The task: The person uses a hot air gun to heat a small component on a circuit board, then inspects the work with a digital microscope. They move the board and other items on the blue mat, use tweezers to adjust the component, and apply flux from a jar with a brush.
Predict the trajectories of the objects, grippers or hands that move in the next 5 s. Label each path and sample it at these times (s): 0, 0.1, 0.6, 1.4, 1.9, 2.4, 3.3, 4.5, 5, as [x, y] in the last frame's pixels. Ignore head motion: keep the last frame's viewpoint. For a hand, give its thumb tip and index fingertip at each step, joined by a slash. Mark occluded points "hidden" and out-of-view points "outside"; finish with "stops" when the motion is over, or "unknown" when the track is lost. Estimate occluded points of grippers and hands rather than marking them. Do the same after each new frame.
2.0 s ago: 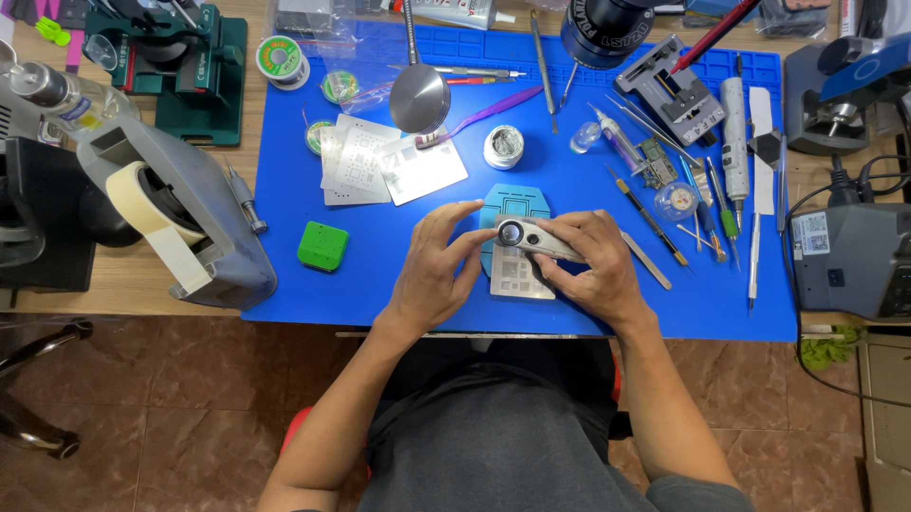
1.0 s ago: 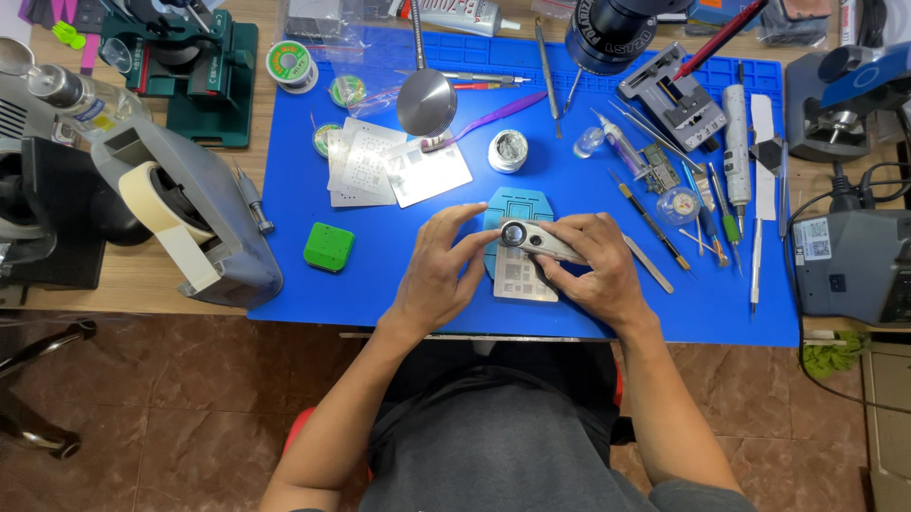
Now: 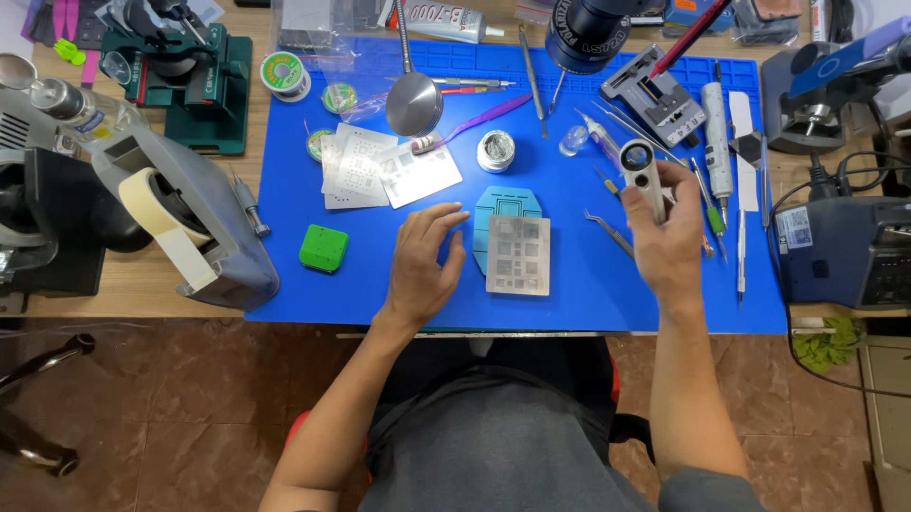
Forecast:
white handheld magnifier: [643, 181] [634, 186] [624, 228] [645, 246] [603, 163] [574, 199] [550, 185] [594, 218] [597, 202]
metal reballing stencil: [419, 171] [419, 171] [419, 171] [424, 168] [412, 219] [385, 244] [385, 235] [499, 245] [508, 239]
teal octagonal reballing base: [505, 225] [505, 225] [505, 225] [505, 225] [505, 225] [505, 225] [472, 211] [430, 159] [430, 159]
left hand: [457, 234]/[470, 216] [460, 234]/[473, 215] [459, 246]/[461, 204] [427, 202]/[402, 150] [420, 249]/[393, 187] [393, 283]/[363, 213] [359, 233]/[388, 219] [497, 278]/[493, 216] [514, 269]/[500, 208]
right hand: [629, 185]/[645, 171] [628, 181]/[634, 174] [593, 222]/[595, 226] [614, 247]/[626, 245] [578, 179]/[599, 171] [540, 216]/[557, 210] [515, 191]/[534, 205] [572, 223]/[597, 209] [579, 206]/[605, 185]

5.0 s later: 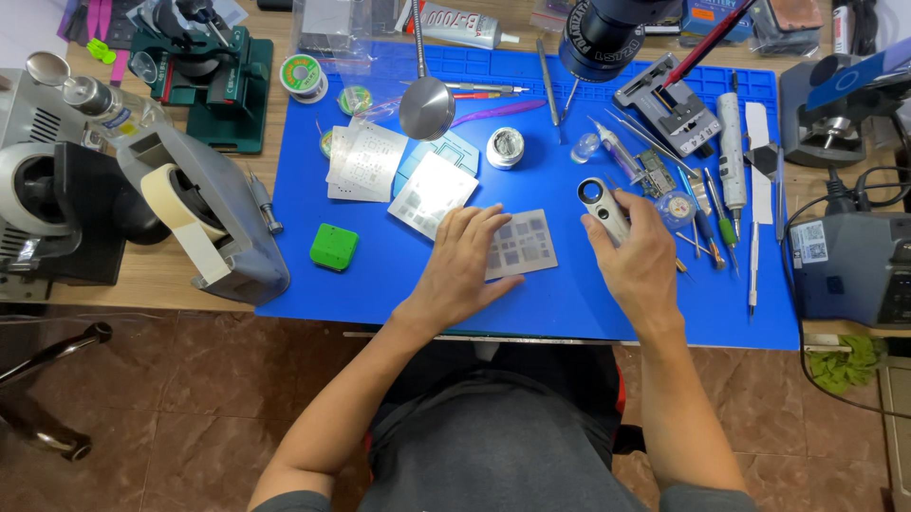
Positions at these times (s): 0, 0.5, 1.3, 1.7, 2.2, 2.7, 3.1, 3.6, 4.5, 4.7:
white handheld magnifier: [605, 210] [591, 245] [644, 215] [654, 231] stops
metal reballing stencil: [433, 196] [433, 196] [437, 195] [431, 194] [395, 203] [341, 186] stops
metal reballing stencil: [515, 245] [511, 238] [511, 238] [511, 238] [511, 238] [511, 238] [511, 238] [514, 235] [531, 217] [560, 180]
teal octagonal reballing base: [441, 164] [441, 164] [441, 164] [441, 164] [441, 164] [430, 180] [431, 230] [430, 225] [432, 216] [482, 225]
left hand: [521, 275]/[508, 214] [504, 276]/[495, 208] [459, 233]/[408, 178] [445, 231]/[395, 174] [400, 241]/[359, 163] [361, 218]/[305, 161] [420, 236]/[388, 190] [439, 262]/[402, 196] [437, 254]/[405, 183] [479, 266]/[461, 185]
right hand: [587, 214]/[614, 193] [571, 253]/[595, 228] [633, 224]/[658, 202] [554, 224]/[566, 195] [507, 229]/[512, 189] [422, 229]/[444, 145] [493, 226]/[492, 190] [540, 267]/[524, 201] [575, 232]/[573, 223] [593, 209]/[596, 204]

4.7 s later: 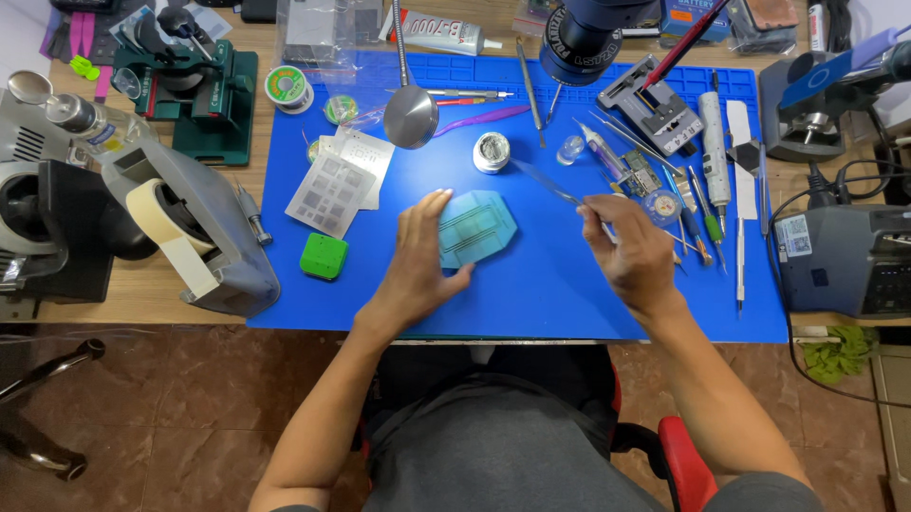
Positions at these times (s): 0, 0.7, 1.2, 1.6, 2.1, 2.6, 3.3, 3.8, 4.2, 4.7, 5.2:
metal reballing stencil: [545, 182] [473, 226] [468, 217] [451, 206] [483, 228] [477, 223] [474, 216] [490, 212] [492, 215] [481, 215] [472, 215]
teal octagonal reballing base: [471, 229] [496, 236] [497, 236] [494, 236] [490, 241] [485, 240] [477, 236] stops
small clear bottle: [569, 149] [569, 149] [569, 149] [569, 149] [569, 149] [569, 149] [569, 149] [569, 149] [569, 149] [569, 149] [549, 133]
left hand: [469, 269]/[449, 190] [477, 259]/[469, 216] [471, 246]/[455, 210] [456, 240]/[429, 211] [481, 258]/[465, 223] [479, 252]/[464, 219] [476, 270]/[468, 214] [469, 253]/[475, 235] [463, 246]/[470, 229] [457, 243]/[461, 227] [455, 242]/[458, 225]
right hand: [580, 210]/[582, 205] [512, 250]/[509, 236] [504, 263]/[517, 202] [500, 269]/[513, 211] [499, 273]/[511, 213] [501, 268]/[499, 237] [490, 266]/[506, 212] [750, 219]/[748, 211] [714, 182]/[711, 173] [623, 133]/[617, 126] [531, 144]/[545, 125]

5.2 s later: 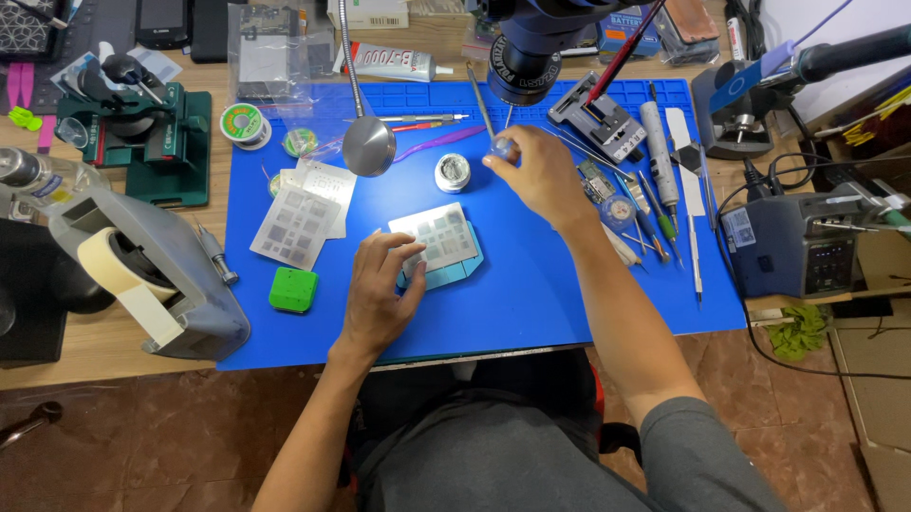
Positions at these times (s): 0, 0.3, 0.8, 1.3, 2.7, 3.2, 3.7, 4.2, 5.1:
metal reballing stencil: [433, 239] [441, 238] [480, 235] [499, 239] [403, 229] [403, 229] [403, 229] [418, 225] [398, 225]
small clear bottle: [504, 151] [487, 144] stops
black and gold precision knife: [629, 235] [629, 235] [629, 235] [629, 235] [601, 217] [614, 185] [565, 236] [521, 249] [520, 241]
left hand: [423, 264]/[424, 248] [422, 264]/[423, 246] [426, 263]/[429, 244] [423, 263]/[426, 246] [384, 252]/[385, 239] [445, 295]/[386, 233] [456, 292]/[417, 234] [444, 291]/[416, 235] [477, 297]/[460, 258]
right hand: [488, 163]/[499, 144] [481, 165]/[483, 132] [643, 220]/[637, 211] [655, 245]/[656, 240] [584, 211]/[587, 212] [608, 187]/[618, 186] [547, 232]/[554, 226] [493, 246]/[488, 241] [473, 240]/[484, 244]

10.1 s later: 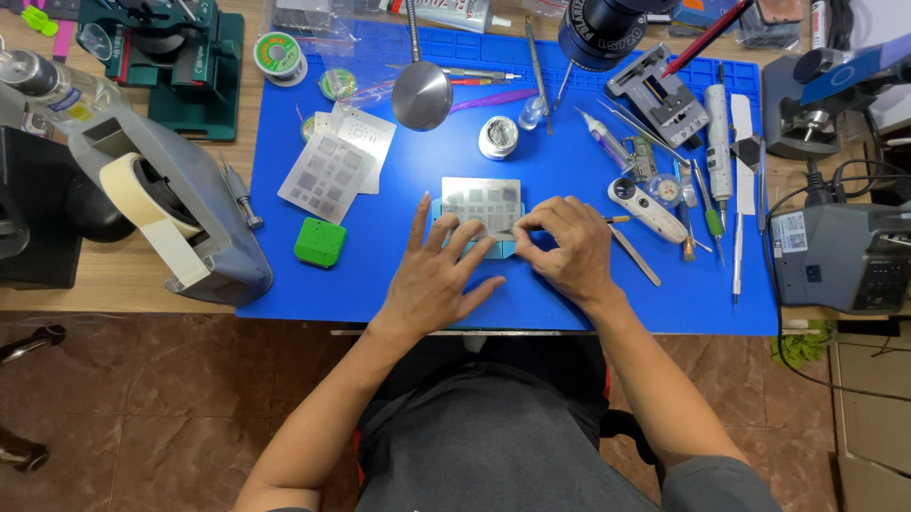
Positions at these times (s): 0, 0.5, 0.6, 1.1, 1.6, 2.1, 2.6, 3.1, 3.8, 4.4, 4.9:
metal reballing stencil: [481, 209] [479, 209] [479, 210] [481, 209] [480, 209] [480, 209] [480, 209] [480, 208] [484, 212] [468, 230] [471, 233]
teal octagonal reballing base: [478, 228] [478, 228] [478, 228] [478, 228] [478, 228] [478, 228] [478, 228] [478, 228] [478, 228] [469, 249] [493, 242]
black and gold precision knife: [562, 225] [562, 222] [563, 222] [561, 218] [558, 217] [559, 217] [561, 219] [561, 223] [574, 251] [561, 241] [555, 221]
left hand: [505, 273]/[491, 238] [505, 272]/[491, 237] [505, 273]/[491, 238] [505, 275]/[491, 237] [506, 273]/[491, 237] [506, 273]/[490, 237] [507, 273]/[491, 238] [506, 273]/[490, 238] [478, 257]/[432, 189] [467, 225]/[453, 194] [476, 227]/[467, 196]
right hand: [517, 217]/[522, 225] [514, 216]/[522, 223] [515, 213]/[522, 220] [513, 213]/[519, 220] [512, 211]/[518, 220] [512, 213]/[518, 220] [514, 216]/[520, 224] [514, 218]/[520, 227] [507, 259]/[539, 239] [503, 260]/[521, 229] [524, 236]/[529, 205]

